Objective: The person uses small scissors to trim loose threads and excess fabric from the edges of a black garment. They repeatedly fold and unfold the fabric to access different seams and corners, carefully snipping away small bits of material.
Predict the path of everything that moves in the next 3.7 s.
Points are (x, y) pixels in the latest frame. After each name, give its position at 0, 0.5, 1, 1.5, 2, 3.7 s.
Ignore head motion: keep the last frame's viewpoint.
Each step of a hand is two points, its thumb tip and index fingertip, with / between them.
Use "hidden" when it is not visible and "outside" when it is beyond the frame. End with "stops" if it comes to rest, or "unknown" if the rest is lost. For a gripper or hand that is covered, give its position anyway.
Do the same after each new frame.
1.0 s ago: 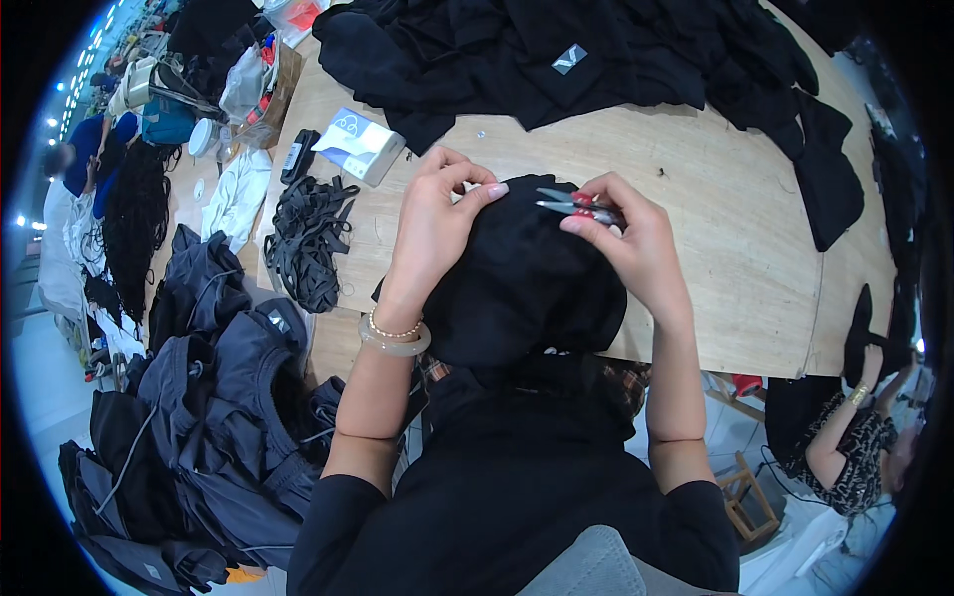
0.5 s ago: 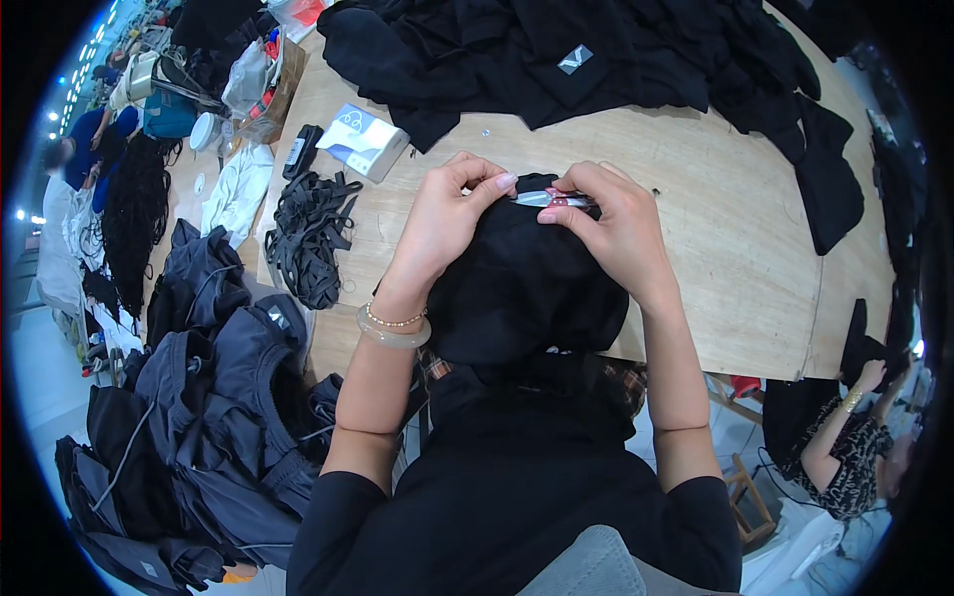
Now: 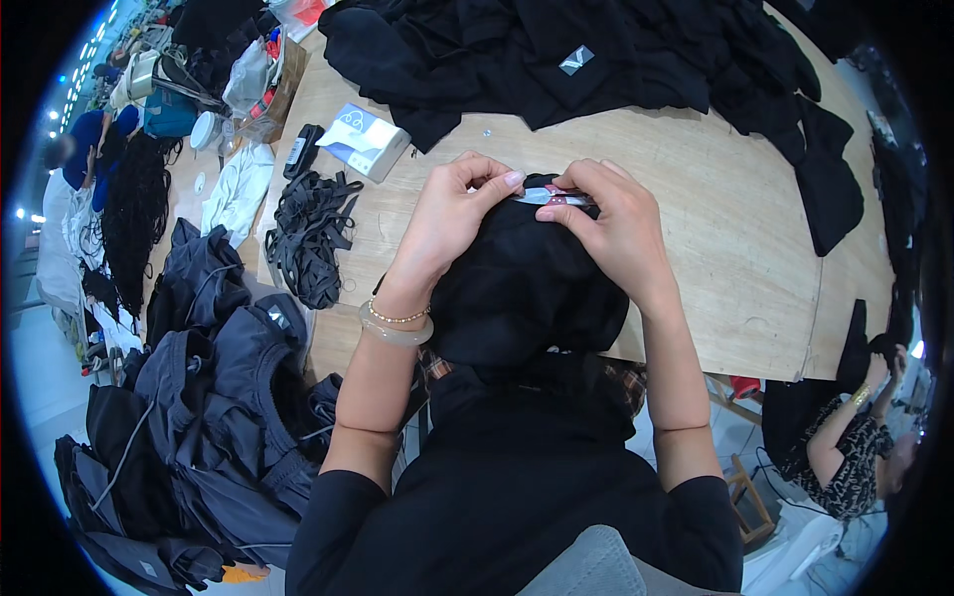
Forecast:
red-handled thread snips: (555, 197) (576, 183) (581, 187) (653, 151) (599, 160) (609, 161)
left hand: (515, 176)/(516, 189) (510, 178)/(509, 189) (503, 195)/(511, 178) (529, 216)/(532, 180) (509, 182)/(504, 186) (392, 168)/(403, 149)
right hand: (544, 211)/(570, 194) (548, 187)/(553, 187) (555, 200)/(562, 202) (616, 151)/(608, 158) (593, 165)/(597, 166) (575, 179)/(577, 188)

